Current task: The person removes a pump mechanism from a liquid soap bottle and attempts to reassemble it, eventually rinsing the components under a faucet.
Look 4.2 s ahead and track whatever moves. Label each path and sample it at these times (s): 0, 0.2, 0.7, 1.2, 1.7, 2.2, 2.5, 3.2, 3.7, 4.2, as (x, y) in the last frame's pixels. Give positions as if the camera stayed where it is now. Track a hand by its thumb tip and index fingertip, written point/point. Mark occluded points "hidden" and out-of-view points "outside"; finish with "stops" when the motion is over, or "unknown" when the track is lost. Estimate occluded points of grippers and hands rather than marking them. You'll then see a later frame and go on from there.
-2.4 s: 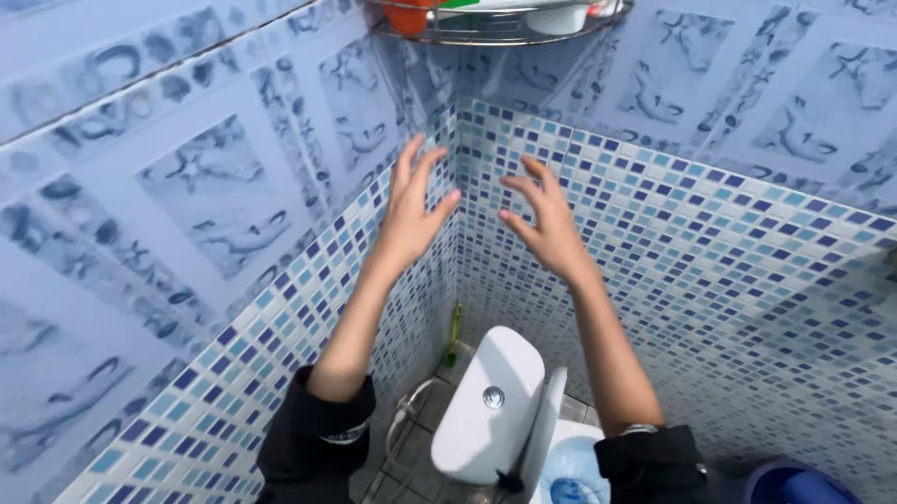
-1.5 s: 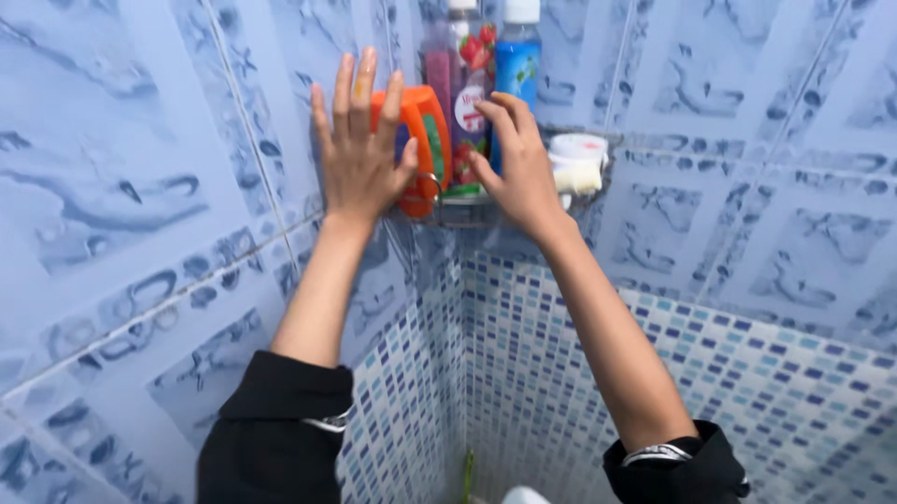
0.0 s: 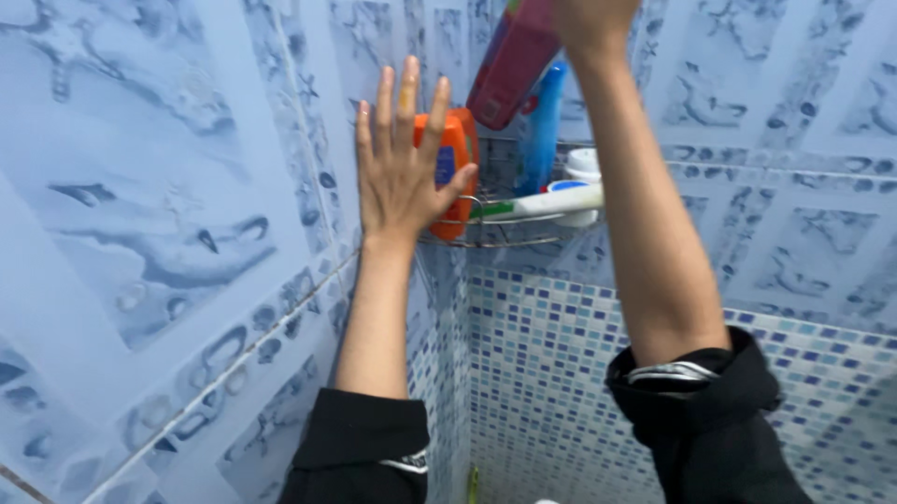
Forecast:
purple liquid soap bottle: hidden hidden (679, 480) outside outside outside outside outside outside outside
white soap pump with dip tube: hidden hidden (753, 462) outside outside (641, 502) (638, 501) outside stops
left hand: (479, 162)/(442, 86) (484, 174)/(444, 99) outside/(624, 424) outside outside outside outside outside/(632, 503) outside/(626, 501) outside/(625, 501)

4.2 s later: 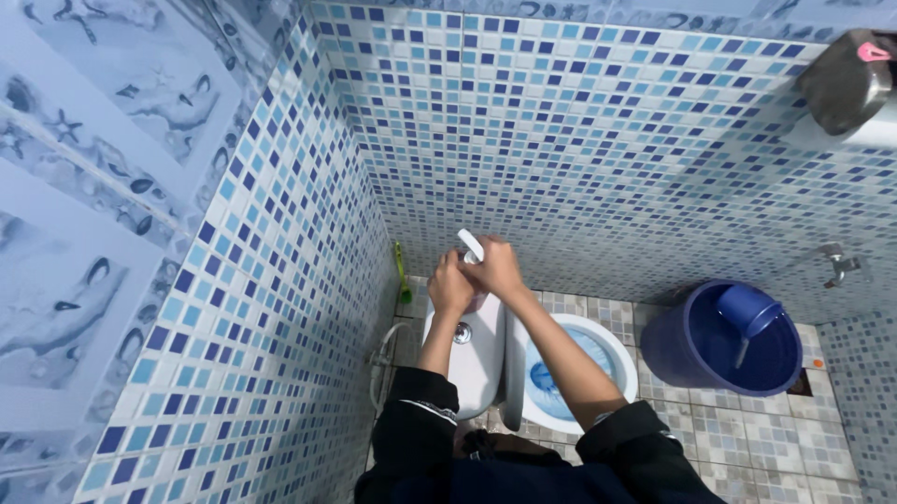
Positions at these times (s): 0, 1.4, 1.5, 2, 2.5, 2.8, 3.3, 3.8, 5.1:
purple liquid soap bottle: (474, 288) (467, 283) (465, 281) (458, 277) (449, 281) (451, 277) (452, 273) (448, 283) (449, 295)
white soap pump with dip tube: (471, 251) (472, 255) (470, 254) (466, 255) (452, 258) (472, 234) (480, 238) (480, 243) (498, 247)
left hand: (471, 269)/(459, 251) (487, 279)/(456, 254) (482, 281)/(456, 256) (467, 284)/(442, 254) (461, 294)/(432, 261) (462, 293)/(433, 262) (460, 294)/(434, 255) (455, 295)/(427, 249) (444, 299)/(433, 258)
right hand: (461, 265)/(472, 244) (469, 263)/(494, 250) (465, 263)/(484, 256) (476, 264)/(488, 258) (456, 258)/(449, 244) (477, 230)/(485, 222) (487, 232)/(499, 228) (492, 231)/(507, 227) (522, 228)/(536, 225)

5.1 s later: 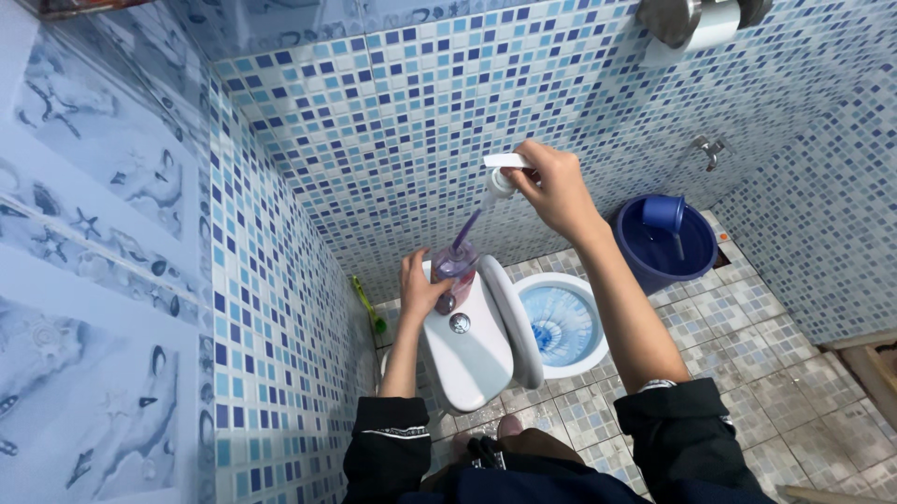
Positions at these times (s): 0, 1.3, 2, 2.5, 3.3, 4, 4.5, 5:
left hand: (452, 281)/(426, 248) (464, 269)/(429, 245) (452, 256)/(443, 240) (457, 255)/(443, 241) (451, 263)/(441, 243) stops

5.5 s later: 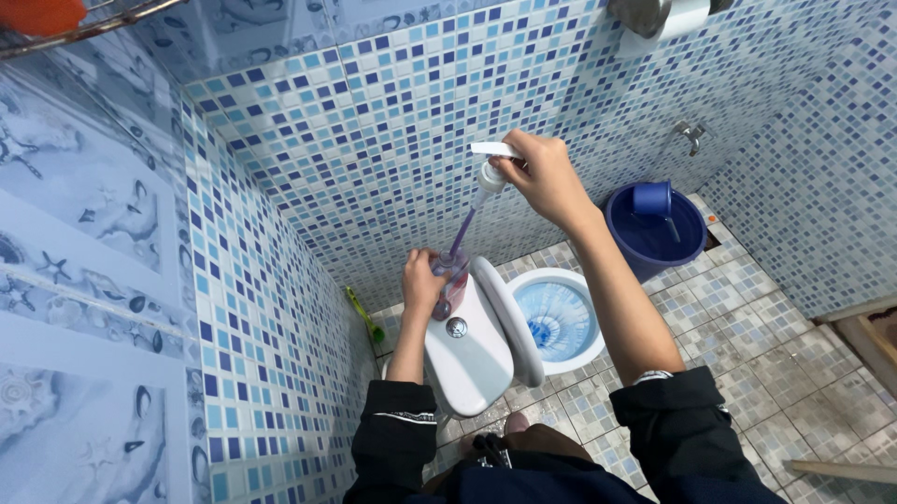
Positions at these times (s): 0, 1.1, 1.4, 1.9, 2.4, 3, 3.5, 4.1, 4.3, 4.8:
white soap pump with dip tube: (482, 193) (487, 190) (499, 191) (517, 184) (517, 184) (529, 191) (540, 198) (546, 211) stops
left hand: (449, 273)/(437, 256) (449, 272)/(436, 256) (447, 272)/(434, 254) (404, 245)/(418, 226) stops
right hand: (492, 161)/(505, 156) (502, 159)/(513, 155) (519, 153)/(529, 154) (552, 144)/(556, 154) (553, 142)/(558, 153) (571, 153)/(571, 164) (586, 164)/(584, 174) (595, 184)/(591, 197) (597, 186)/(591, 199) (601, 189)/(594, 202)

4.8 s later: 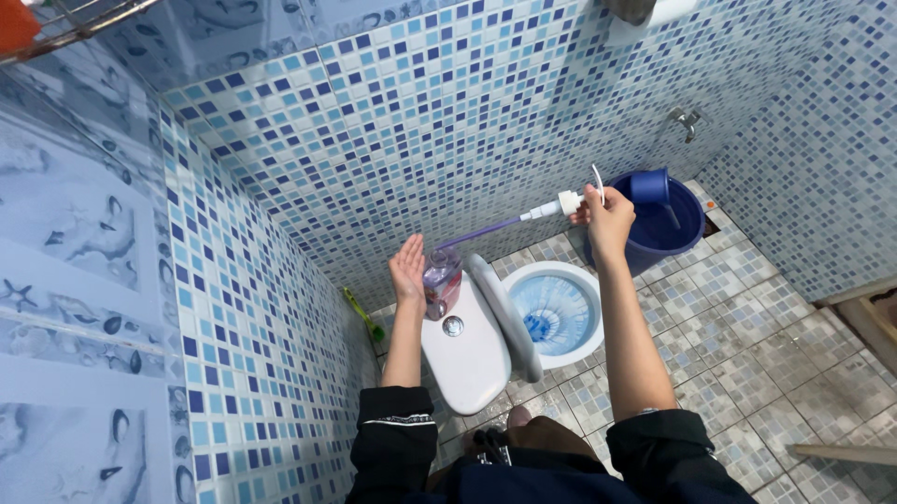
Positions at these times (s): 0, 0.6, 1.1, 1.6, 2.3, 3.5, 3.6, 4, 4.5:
white soap pump with dip tube: (540, 211) (541, 213) (596, 203) (693, 239) (698, 247) (686, 262) stops
right hand: (589, 186)/(583, 199) (590, 188)/(584, 202) (658, 190)/(646, 201) (741, 221)/(740, 229) (713, 236)/(725, 238) (694, 253)/(705, 255) stops

